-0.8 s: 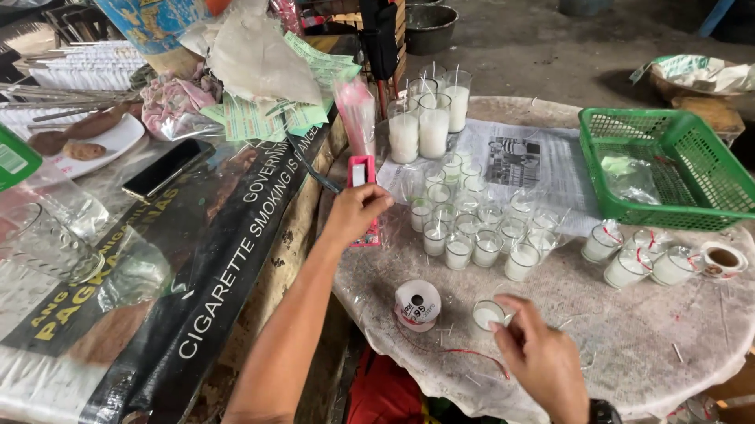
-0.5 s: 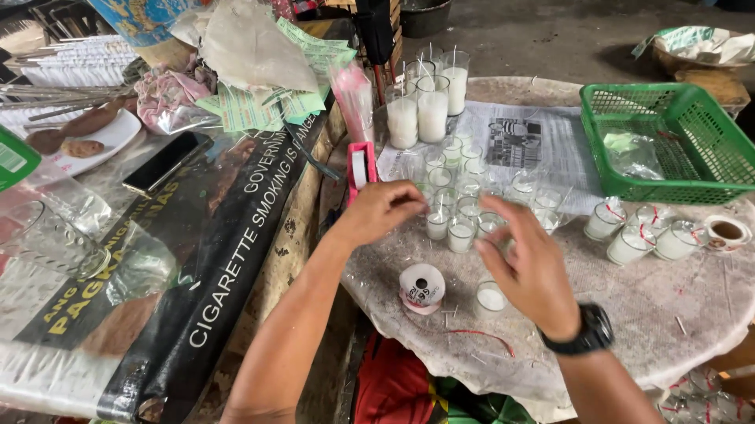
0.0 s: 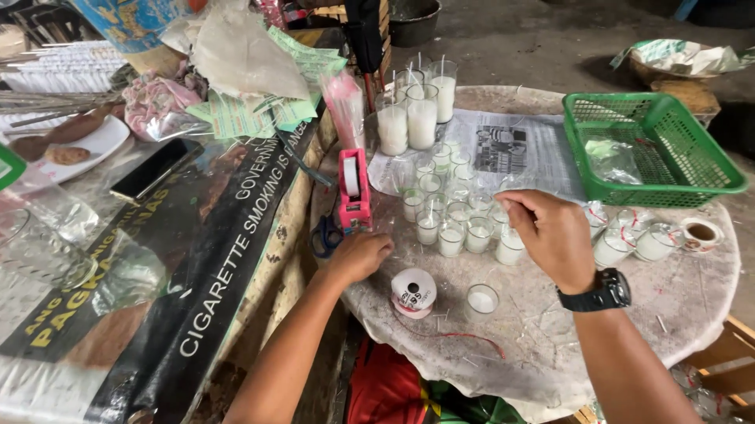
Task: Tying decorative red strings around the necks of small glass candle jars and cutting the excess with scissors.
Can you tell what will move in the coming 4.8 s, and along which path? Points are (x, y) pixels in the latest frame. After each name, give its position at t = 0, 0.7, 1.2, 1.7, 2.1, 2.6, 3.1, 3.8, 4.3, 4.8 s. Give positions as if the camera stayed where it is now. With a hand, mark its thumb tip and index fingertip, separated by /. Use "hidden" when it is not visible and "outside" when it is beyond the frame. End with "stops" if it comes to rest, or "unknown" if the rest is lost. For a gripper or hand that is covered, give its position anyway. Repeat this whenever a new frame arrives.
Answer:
small glass candle jar: (481, 302) (481, 302) (481, 302) (481, 302) (483, 309) (477, 308) (477, 312) (473, 318) (478, 319) (477, 323)
clear plastic wrap piece: hidden (467, 227) (514, 254) (482, 296) (487, 300) (479, 302) (478, 306) (473, 311) stops
left hand: (388, 252)/(391, 248) (461, 232)/(464, 204) (395, 251)/(411, 251) (480, 310)/(472, 276) (481, 319)/(486, 305) (458, 304)/(465, 283) (468, 321)/(469, 289) (476, 321)/(469, 304) (473, 310)/(464, 319) (475, 315)/(467, 323)
right hand: (503, 207)/(494, 201) (477, 241)/(485, 249) (521, 256)/(518, 253) (478, 320)/(488, 275) (488, 321)/(488, 277) (484, 321)/(485, 282) (475, 332)/(479, 284) (487, 306)/(476, 297) (496, 320)/(486, 292) (483, 322)/(478, 300)

